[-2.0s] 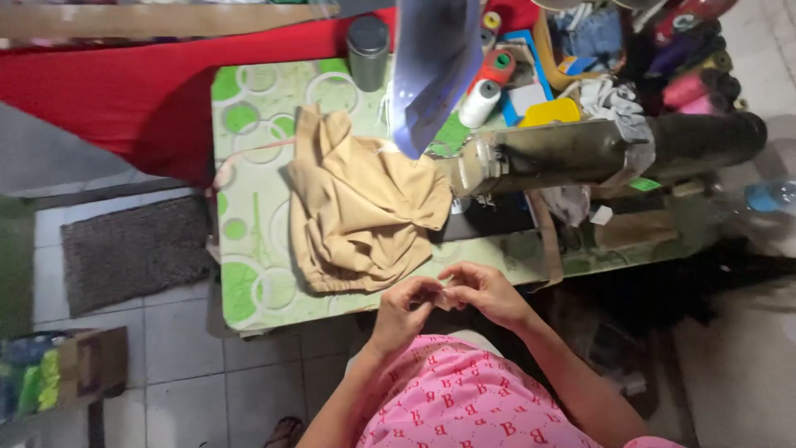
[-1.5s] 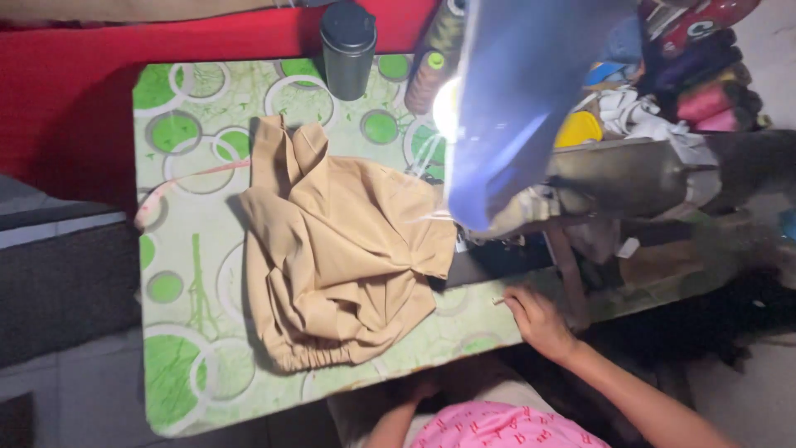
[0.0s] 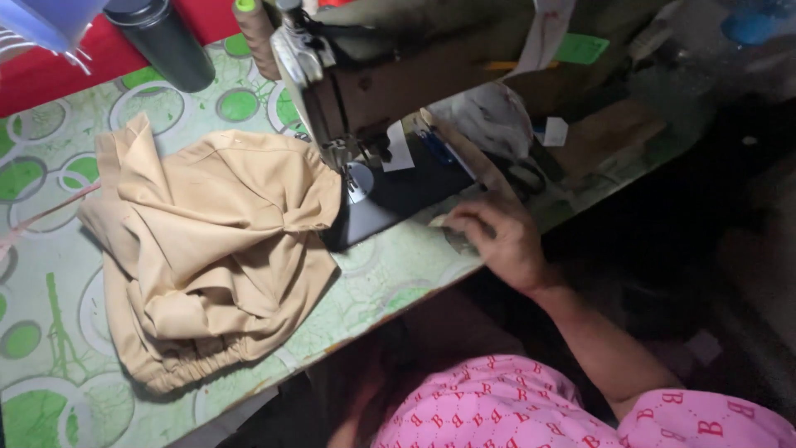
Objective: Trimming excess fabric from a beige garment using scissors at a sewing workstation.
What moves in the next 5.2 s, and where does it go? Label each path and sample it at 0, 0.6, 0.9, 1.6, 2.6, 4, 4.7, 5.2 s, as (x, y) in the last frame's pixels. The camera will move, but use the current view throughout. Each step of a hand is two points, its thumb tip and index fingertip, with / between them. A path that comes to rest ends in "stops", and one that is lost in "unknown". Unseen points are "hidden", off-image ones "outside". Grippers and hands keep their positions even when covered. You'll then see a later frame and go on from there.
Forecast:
small beige fabric scrap: (439, 221) (548, 145) (584, 128) (558, 133) hidden hidden hidden hidden
white paper slip: (397, 148) (397, 148) (397, 145) (520, 169) (572, 137) (557, 156) stops
blue thread snips: (435, 146) (435, 146) (435, 146) (435, 146) (435, 146) hidden (360, 228) (332, 255)
right hand: (453, 218)/(452, 212) (566, 145)/(566, 142) (596, 123)/(598, 117) (577, 145)/(572, 127) (587, 153)/(586, 130) (422, 165)/(414, 148) (381, 233)/(366, 225) (344, 251)/(348, 250)

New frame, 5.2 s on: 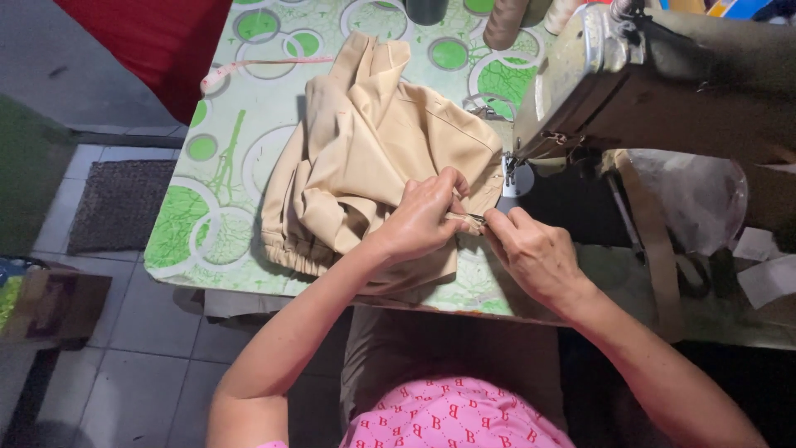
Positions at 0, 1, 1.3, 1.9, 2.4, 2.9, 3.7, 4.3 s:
beige shorts: (373, 168) (353, 180) (334, 187) (299, 161) (334, 186) (335, 190) (356, 193) (362, 184)
blue thread snips: (480, 220) (556, 227) (579, 229) stops
left hand: (466, 230)/(465, 194) (420, 257)/(420, 263) (381, 283)/(377, 283) (197, 119)/(223, 121) (249, 208)/(258, 219) (293, 233)/(301, 228) (390, 244)/(389, 245) (445, 263)/(450, 240)
right hand: (489, 224)/(493, 226) (546, 231)/(563, 206) (481, 216)/(462, 190) (417, 131)/(419, 126) (442, 199)/(433, 188) (400, 226)/(392, 227) (409, 267)/(401, 253) (460, 258)/(461, 242)

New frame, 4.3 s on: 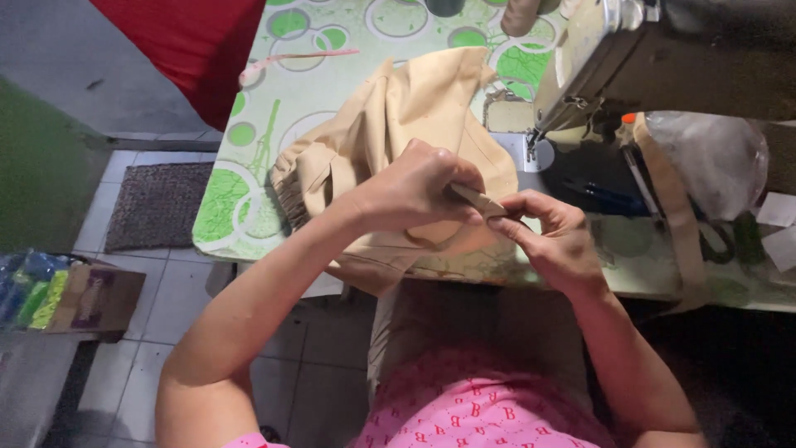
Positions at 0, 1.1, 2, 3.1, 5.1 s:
beige shorts: (398, 156) (427, 169) (391, 160) (398, 183) (399, 180)
left hand: (477, 222)/(481, 203) (484, 254)/(487, 247) (412, 265)/(418, 259) (433, 270)/(432, 266) (439, 274)/(447, 258)
right hand: (489, 224)/(490, 209) (637, 211)/(633, 211) unknown

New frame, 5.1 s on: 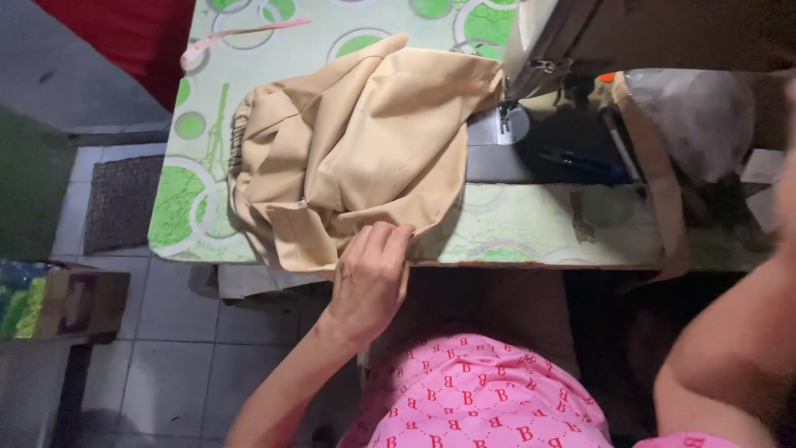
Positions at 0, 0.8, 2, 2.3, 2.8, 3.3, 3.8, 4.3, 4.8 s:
beige shorts: (354, 156) (347, 168) (288, 179) (292, 205) (294, 139) (299, 138) (287, 149) (282, 163) (270, 170)
left hand: (406, 251)/(412, 234) (394, 251)/(390, 259) (371, 114)/(382, 96) (356, 155)/(361, 98) (160, 79)/(179, 55) (172, 157)/(184, 148) (297, 253)/(306, 200) (82, 141)/(92, 147) (114, 184)/(72, 139)
right hand: (643, 141)/(633, 142) (496, 192)/(491, 196) (750, 110)/(742, 104) (436, 151)/(425, 125) (398, 105)/(396, 108) (440, 232)/(404, 224) (391, 240)/(380, 170) (375, 289)/(355, 287) (404, 205)/(375, 191)

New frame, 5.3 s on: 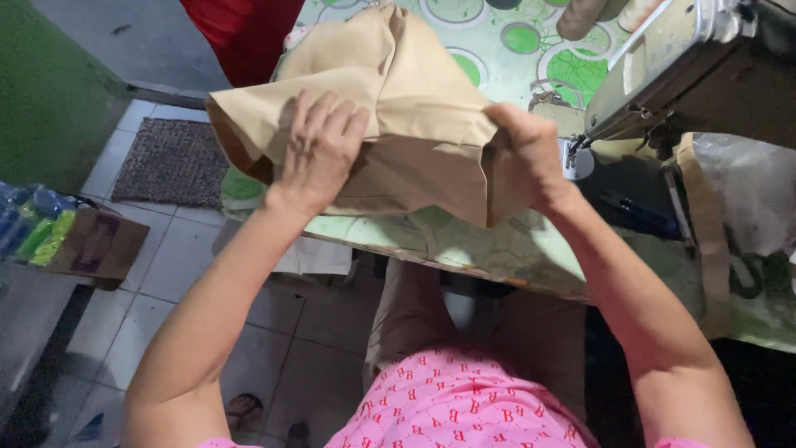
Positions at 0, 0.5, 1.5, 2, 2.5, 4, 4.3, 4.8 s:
beige shorts: (373, 124) (381, 110) (461, 139) (480, 125) (475, 154) (506, 50) (448, 104) (450, 119)
left hand: (357, 129)/(363, 119) (300, 33)/(311, 34) (513, 222)/(478, 166) (372, 133)/(406, 109) (383, 193)/(404, 177) (439, 5)/outside (401, 92)/(389, 72) (434, 155)/(419, 127)
right hand: (500, 132)/(479, 118) (521, 68)/(503, 53) (538, 244)/(556, 221) (611, 217)/(601, 182) (588, 237)/(574, 209) (593, 150)/(581, 120) (504, 250)/(484, 246) (500, 255)/(492, 248)

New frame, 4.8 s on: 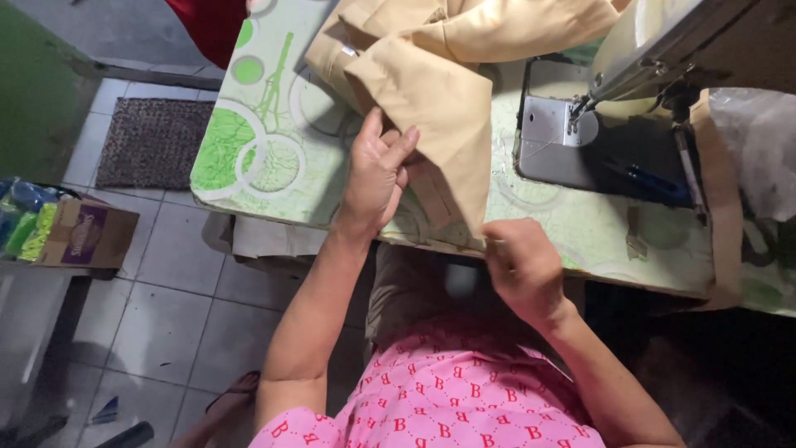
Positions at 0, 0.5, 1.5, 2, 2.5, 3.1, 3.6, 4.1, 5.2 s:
beige shorts: (429, 87) (454, 88) (412, 110) (396, 117) (399, 124) (404, 125) (392, 116) (366, 123) (339, 123)
left hand: (414, 130)/(397, 98) (423, 96)/(417, 87) (414, 4)/(410, 11) (520, 75)/(524, 65) (525, 208)/(541, 211) (510, 249)/(504, 245) (502, 240)/(504, 240) (504, 118)/(470, 95) (442, 64)/(447, 73)
right hand: (489, 236)/(481, 230) (554, 228)/(546, 194) (521, 181)/(519, 170) (531, 250)/(530, 239) (538, 245)/(538, 230) (541, 199)/(568, 159) (491, 223)/(493, 199) (528, 183)/(508, 153) (433, 226)/(415, 196)

